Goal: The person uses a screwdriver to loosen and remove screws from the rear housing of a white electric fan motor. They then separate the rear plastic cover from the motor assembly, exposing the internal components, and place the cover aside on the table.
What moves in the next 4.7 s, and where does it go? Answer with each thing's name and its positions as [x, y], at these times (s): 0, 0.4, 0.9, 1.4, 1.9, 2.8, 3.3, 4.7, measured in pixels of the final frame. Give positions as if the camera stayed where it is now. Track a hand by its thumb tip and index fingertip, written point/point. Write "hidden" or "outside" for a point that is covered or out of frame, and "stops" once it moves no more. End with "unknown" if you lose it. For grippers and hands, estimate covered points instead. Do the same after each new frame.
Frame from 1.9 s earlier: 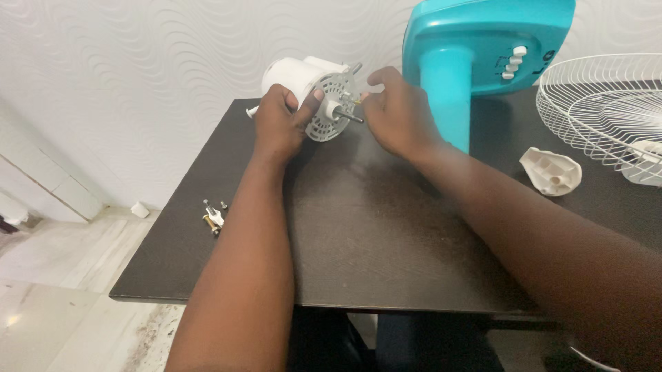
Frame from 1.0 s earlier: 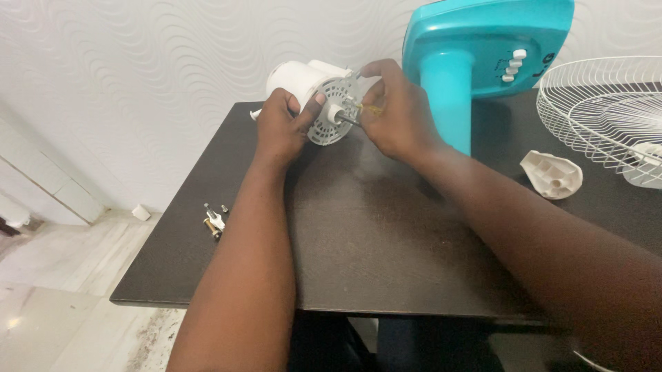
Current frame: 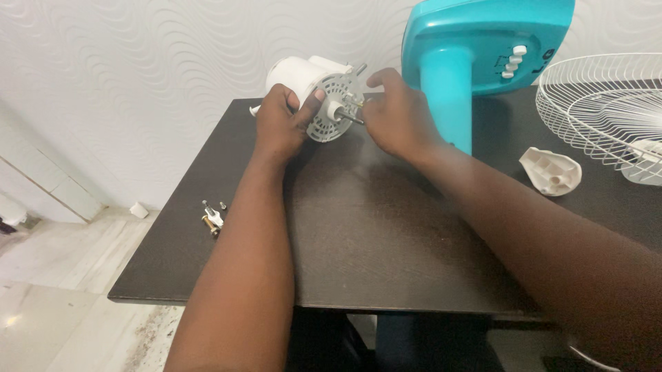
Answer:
yellow-handled screwdriver: [362, 102] [361, 103] [361, 102] [360, 101] [361, 101] [371, 129] [387, 146] [384, 138]
right hand: [369, 102]/[375, 80] [370, 93]/[379, 76] [371, 97]/[375, 79] [368, 103]/[378, 79] [369, 100]/[371, 79] [359, 117]/[360, 101] [357, 108]/[354, 116] [362, 104]/[357, 105]

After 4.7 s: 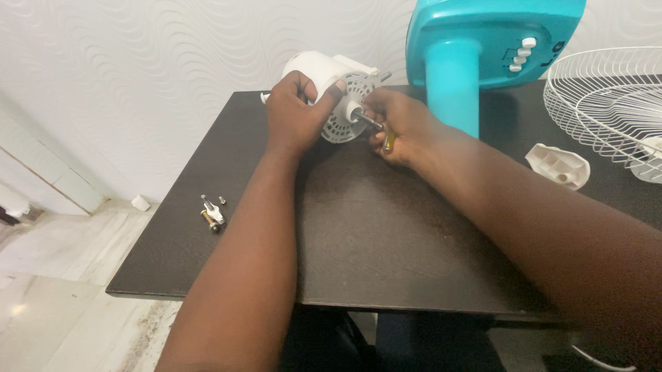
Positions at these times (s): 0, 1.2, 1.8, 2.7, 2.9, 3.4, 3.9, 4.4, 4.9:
left hand: [340, 85]/[310, 103] [340, 86]/[310, 104] [341, 85]/[312, 104] [340, 86]/[313, 104] [341, 86]/[312, 103] [340, 86]/[312, 104] [344, 87]/[312, 101] [340, 86]/[308, 98] [337, 100]/[336, 92]
right hand: [367, 99]/[362, 100] [368, 99]/[362, 104] [368, 99]/[363, 105] [368, 100]/[360, 106] [368, 99]/[362, 105] [368, 100]/[361, 108] [370, 98]/[363, 107] [358, 105]/[359, 108] [353, 106]/[353, 111]

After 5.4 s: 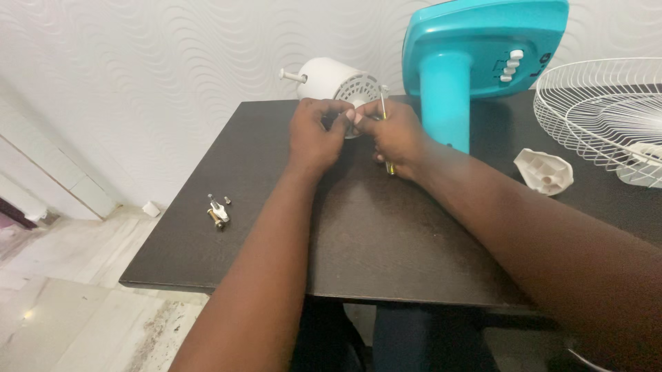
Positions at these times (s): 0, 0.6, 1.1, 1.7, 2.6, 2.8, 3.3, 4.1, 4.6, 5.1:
yellow-handled screwdriver: [387, 134] [386, 132] [385, 132] [386, 133] [385, 134] [384, 135] [383, 132] [380, 134] [377, 107] [378, 103]
small silver screw: hidden hidden hidden [295, 164] [255, 178] [242, 184] [235, 186] stops
left hand: [348, 116]/[345, 110] [319, 150]/[310, 149] [294, 160]/[281, 159] [356, 164]/[332, 132] [310, 160]/[267, 147] [299, 164]/[248, 155] [315, 138]/[295, 136] [335, 102]/[315, 102] [331, 95]/[317, 98] [325, 85]/[310, 96]
right hand: [351, 114]/[355, 121] [356, 124]/[352, 116] [355, 126]/[352, 116] [357, 127]/[352, 116] [357, 125]/[353, 116] [356, 125]/[352, 116] [355, 127]/[349, 118] [358, 119]/[353, 117] [358, 118]/[368, 108] [356, 96]/[365, 98]

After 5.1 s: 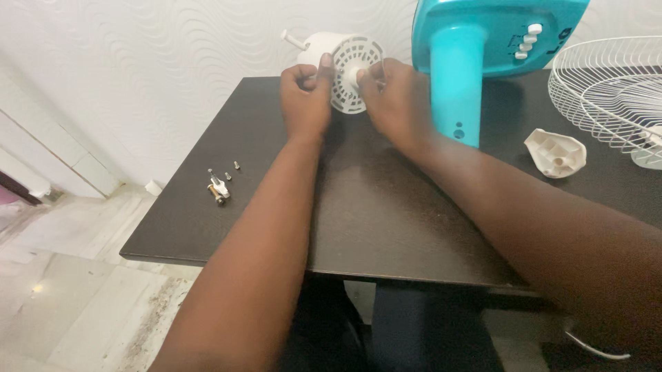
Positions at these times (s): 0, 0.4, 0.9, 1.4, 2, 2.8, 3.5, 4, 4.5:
white fan motor: [343, 69] [338, 71] [346, 59] [354, 56] [348, 51] [364, 54] [361, 68] [353, 71] [343, 76]
yellow-handled screwdriver: [385, 81] [378, 83] [385, 69] [394, 86] [395, 88] [395, 94] [385, 140] [387, 145] [394, 149]
left hand: [330, 60]/[314, 72] [329, 66]/[311, 78] [343, 79]/[322, 94] [333, 65]/[316, 65] [364, 87]/[327, 80] [346, 67]/[331, 65] [345, 75]/[331, 90] [339, 66]/[322, 89] [312, 63]/[313, 90]
right hand: [362, 72]/[371, 75] [343, 88]/[360, 72] [353, 69]/[370, 58] [359, 50]/[371, 57] [379, 45]/[373, 52] [376, 48]/[380, 59] [376, 83]/[372, 90] [368, 90]/[364, 102] [368, 88]/[372, 89]

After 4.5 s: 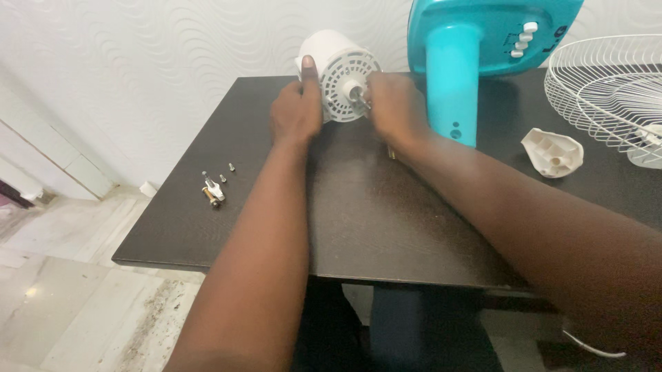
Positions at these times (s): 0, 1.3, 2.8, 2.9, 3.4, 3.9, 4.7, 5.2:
yellow-handled screwdriver: [391, 148] [368, 78] [361, 80] [365, 79] [369, 81] [360, 78] [369, 71] [367, 73]
right hand: [365, 86]/[368, 87] [367, 80]/[367, 78] [362, 82]/[366, 73] [362, 82]/[369, 70] [364, 78]/[371, 81] [366, 68]/[376, 82] [363, 72]/[373, 59] [368, 74]/[382, 86]

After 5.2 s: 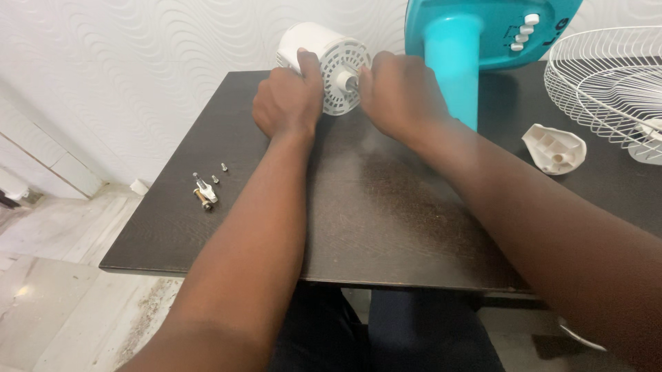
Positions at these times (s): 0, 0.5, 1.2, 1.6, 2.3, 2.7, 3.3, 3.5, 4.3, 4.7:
right hand: [362, 69]/[378, 81] [362, 70]/[376, 76] [361, 70]/[369, 42] [360, 69]/[367, 34] [370, 61]/[376, 34] [370, 62]/[380, 37] [369, 66]/[378, 40] [363, 69]/[378, 32] [361, 77]/[372, 32] [370, 70]/[381, 28]

